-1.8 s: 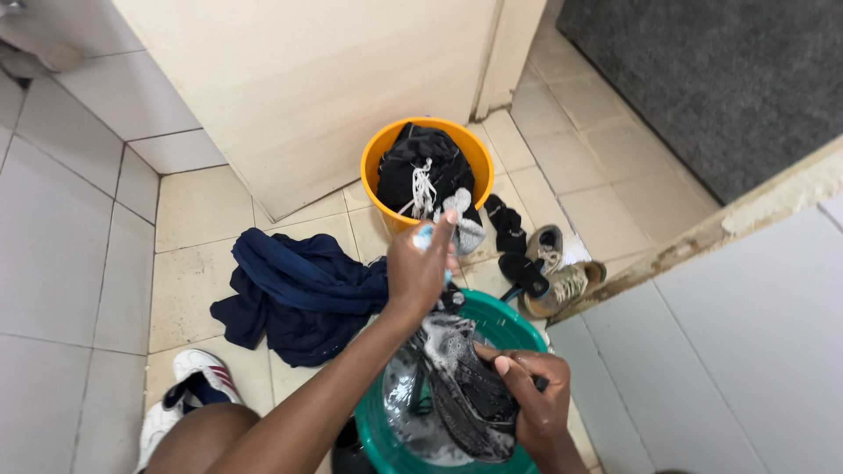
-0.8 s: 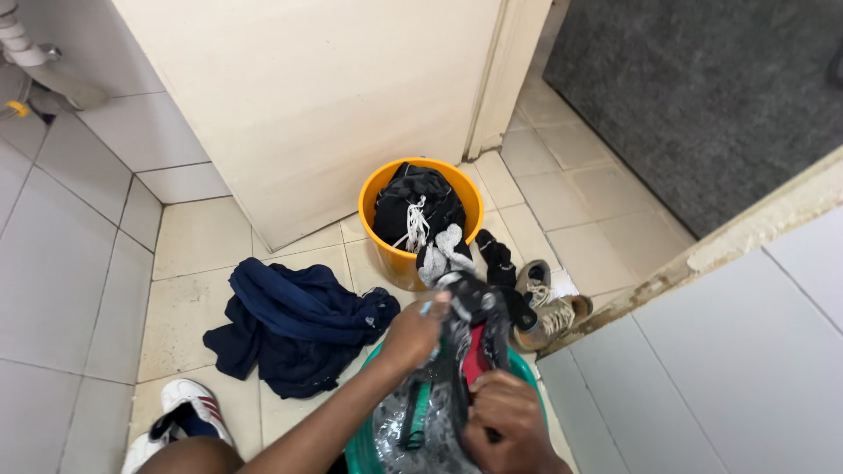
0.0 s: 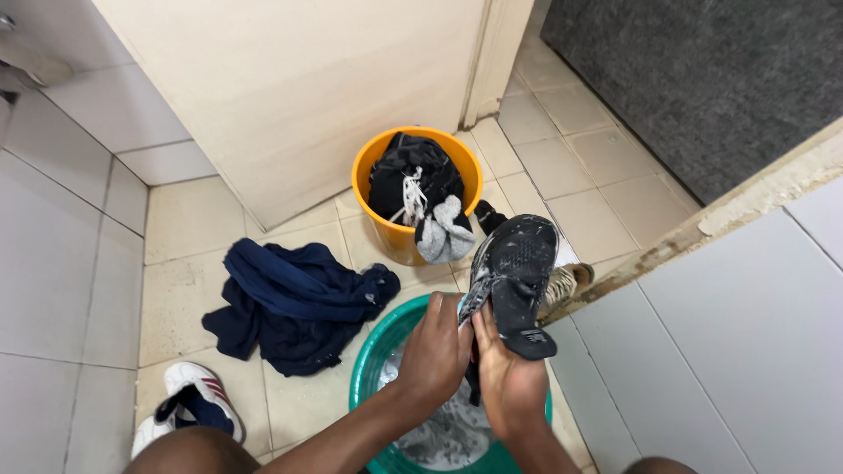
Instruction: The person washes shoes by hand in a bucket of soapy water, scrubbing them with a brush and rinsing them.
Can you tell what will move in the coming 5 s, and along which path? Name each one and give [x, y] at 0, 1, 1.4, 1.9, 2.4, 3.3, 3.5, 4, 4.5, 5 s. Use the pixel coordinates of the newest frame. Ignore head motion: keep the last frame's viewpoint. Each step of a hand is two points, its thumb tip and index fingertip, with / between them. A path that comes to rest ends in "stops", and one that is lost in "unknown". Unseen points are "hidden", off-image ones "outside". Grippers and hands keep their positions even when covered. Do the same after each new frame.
black sneaker: [514, 279] [540, 301] [528, 325] [512, 316] [486, 342] [515, 332] [508, 338] [504, 327] [482, 372] [487, 367]
light blue washcloth: [462, 305] [470, 313] [500, 268] [512, 336] [450, 261] [478, 332] [452, 251] [472, 330] [464, 279] [469, 292]
left hand: [470, 323]/[466, 299] [488, 326]/[482, 314] [516, 303]/[518, 275] [507, 339]/[534, 329] [473, 286]/[479, 269] [493, 337]/[479, 287] [478, 264]/[485, 247] [488, 321]/[480, 316] [478, 306]/[479, 283] [482, 293]/[480, 283]
right hand: [511, 326]/[502, 294] [597, 281]/[533, 297] [550, 294]/[482, 296] [511, 360]/[503, 313] [489, 311]/[447, 306] [530, 305]/[485, 293] [527, 314]/[490, 308] [525, 297]/[505, 301] [525, 312]/[481, 311] [470, 352]/[476, 352]

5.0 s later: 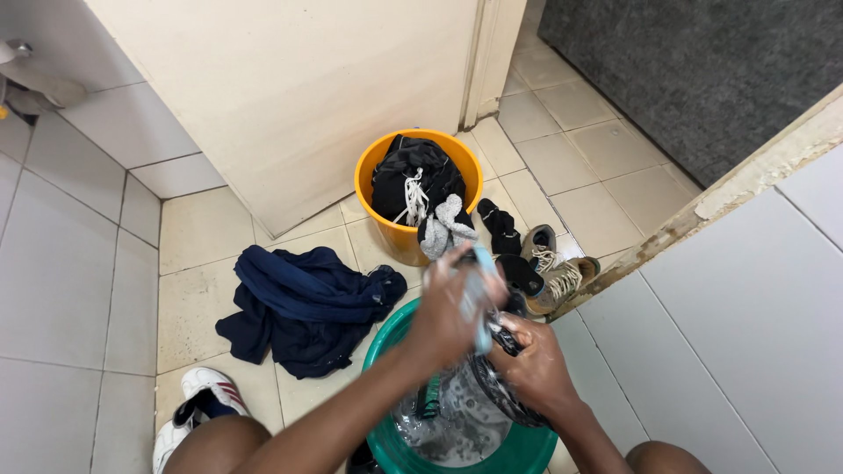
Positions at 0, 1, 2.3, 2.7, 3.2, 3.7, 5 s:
black sneaker: [501, 362] [480, 334] [513, 337] [525, 315] [514, 314] [507, 328] [556, 302]
light blue washcloth: [479, 287] [463, 267] [453, 252] [503, 330] hidden hidden [564, 292]
left hand: [492, 288]/[491, 279] [454, 273]/[460, 242] [474, 259]/[437, 227] [550, 355]/[513, 311] [554, 325]/[545, 294] [550, 321]/[509, 333] [548, 363]/[560, 335]
right hand: [483, 347]/[489, 348] [474, 347]/[486, 333] [570, 280]/[534, 268] [569, 282]/[542, 271] [559, 289]/[534, 268] [554, 289]/[541, 272] [617, 284]/[566, 267]

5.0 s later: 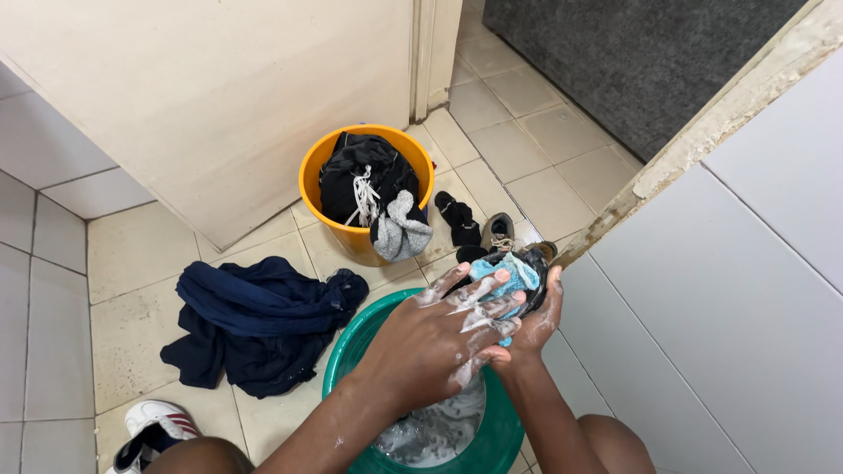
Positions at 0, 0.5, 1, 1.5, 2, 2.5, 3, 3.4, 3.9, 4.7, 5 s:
black sneaker: [507, 292] [488, 301] [483, 301] [474, 311] [473, 307] [464, 328] [465, 360] [431, 384] [442, 379] [447, 335] [443, 330]
light blue washcloth: [508, 283] [461, 326] hidden hidden hidden [409, 279] [459, 298] [417, 275] [438, 279] [427, 278] [453, 274]
left hand: [497, 356]/[507, 326] [500, 324]/[492, 296] [483, 292]/[495, 301] [467, 276]/[480, 276] [465, 279]/[465, 294] [450, 271]/[422, 288] [465, 293]/[446, 270] [420, 263]/[414, 266] [441, 286]/[441, 281] [419, 286]/[408, 276] [425, 278]/[441, 268]
right hand: [562, 269]/[514, 256] [535, 284]/[503, 251] [515, 289]/[503, 251] [495, 305]/[493, 261] [492, 286]/[486, 259] [509, 270]/[501, 260] [482, 285]/[465, 289] [415, 370]/[457, 280] [429, 361]/[444, 303] [426, 334]/[453, 273] [430, 332]/[446, 301]

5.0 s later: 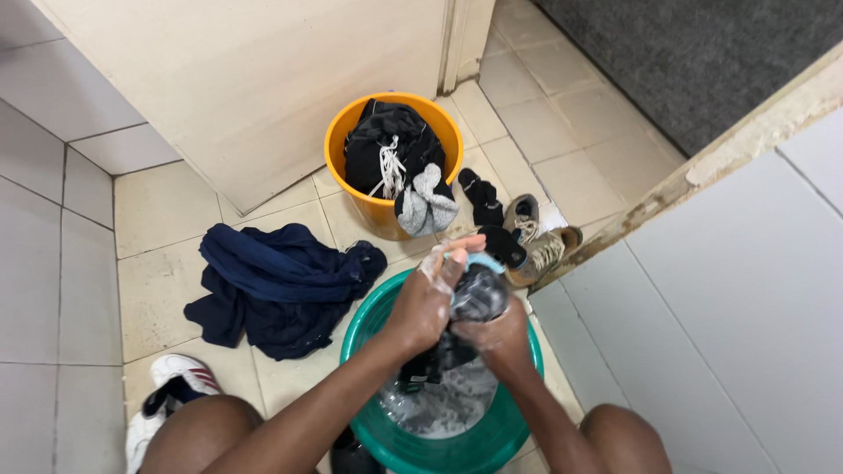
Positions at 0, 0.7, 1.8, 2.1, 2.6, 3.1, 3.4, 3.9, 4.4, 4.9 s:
black sneaker: [468, 316] [461, 361] [443, 354] [464, 353] [447, 345] [436, 355] [437, 367] [433, 369] [443, 358] [451, 359]
light blue washcloth: [474, 261] [466, 251] [295, 308] stops
green and grey scrub brush: [414, 375] [414, 375] [414, 375] [417, 335] [418, 306] [397, 308] [401, 297] [391, 306] [374, 304] [417, 374]
left hand: [458, 262]/[473, 253] [449, 225]/[460, 224] [426, 288]/[409, 279] [423, 328]/[407, 333] [423, 315]/[411, 292] [395, 332]/[388, 297] [400, 314]/[400, 281] [401, 294]/[376, 283] [393, 302]/[371, 280] [418, 371]/[405, 358]
right hand: [455, 318]/[472, 287] [490, 315]/[480, 303] [446, 330]/[473, 315] [470, 346]/[493, 340] [450, 320]/[468, 324] [439, 321]/[473, 325] [447, 336]/[476, 353] [438, 367]/[460, 324] [409, 370]/[407, 355] [475, 315]/[472, 331]

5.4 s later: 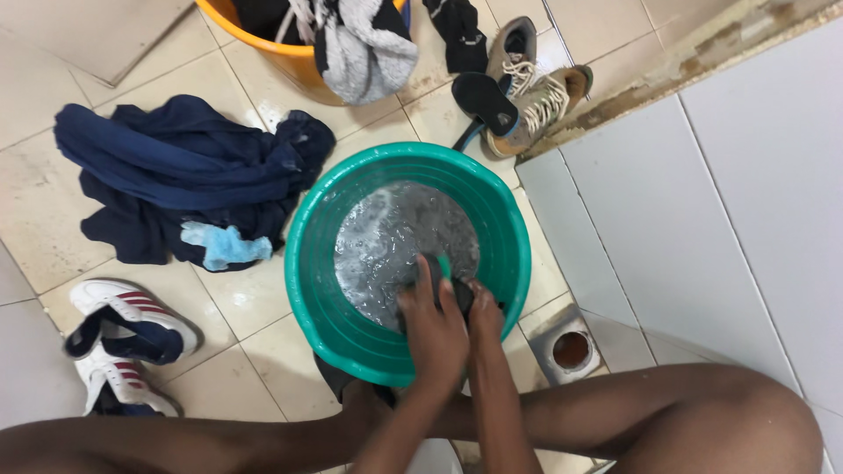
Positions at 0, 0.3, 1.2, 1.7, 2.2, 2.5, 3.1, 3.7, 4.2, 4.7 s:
black sneaker: [445, 300] [456, 305] [462, 319] [465, 315] [463, 339] [463, 313] [461, 303] [468, 287] [452, 272] [449, 267]
green and grey scrub brush: [439, 275] [442, 286] [440, 258] [456, 289] [443, 286] [440, 295] [468, 337] [435, 253] [444, 272] [454, 264]
left hand: [450, 285]/[423, 259] [455, 286]/[429, 259] [438, 254]/[424, 223] [461, 292]/[433, 262] [462, 289]/[431, 254] [432, 274]/[419, 259] [471, 340]/[449, 311] [444, 258]/[433, 235] [454, 274]/[439, 244] [462, 285]/[454, 249]
right hand: [480, 285]/[468, 284] [477, 288]/[466, 285] [488, 298]/[491, 304] [488, 296]/[489, 303] [483, 312]/[487, 326] [485, 302]/[493, 315] [475, 298]/[489, 289] [493, 274]/[482, 282] [490, 275]/[480, 280] [489, 271]/[480, 287]

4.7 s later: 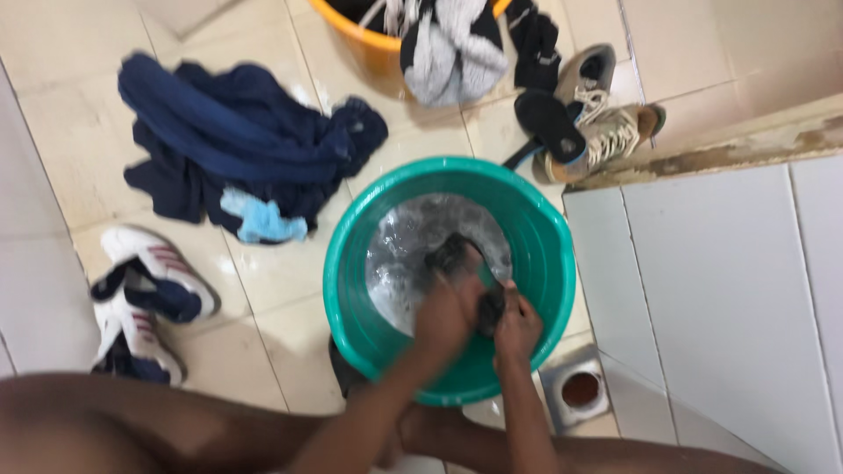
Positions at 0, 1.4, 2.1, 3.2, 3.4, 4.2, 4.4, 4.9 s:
black sneaker: [472, 279] [461, 311] [499, 395] [472, 383] [460, 385] [453, 378] [461, 380] [472, 392]
green and grey scrub brush: [482, 279] [439, 302] [486, 344] [463, 317] [450, 283] [415, 216] [374, 251] [456, 316]
left hand: [486, 302]/[483, 263] [433, 306]/[417, 283] [498, 366]/[467, 306] [468, 335]/[444, 300] [463, 295]/[439, 272] [425, 234]/[406, 206] [401, 271]/[387, 238] [465, 324]/[444, 293]
right hand: [513, 291]/[499, 304] [455, 310]/[457, 311] [501, 345]/[486, 355] [483, 315]/[471, 326] [485, 312]/[476, 344] [486, 325]/[473, 352] [482, 332]/[473, 336] [496, 320]/[479, 335]

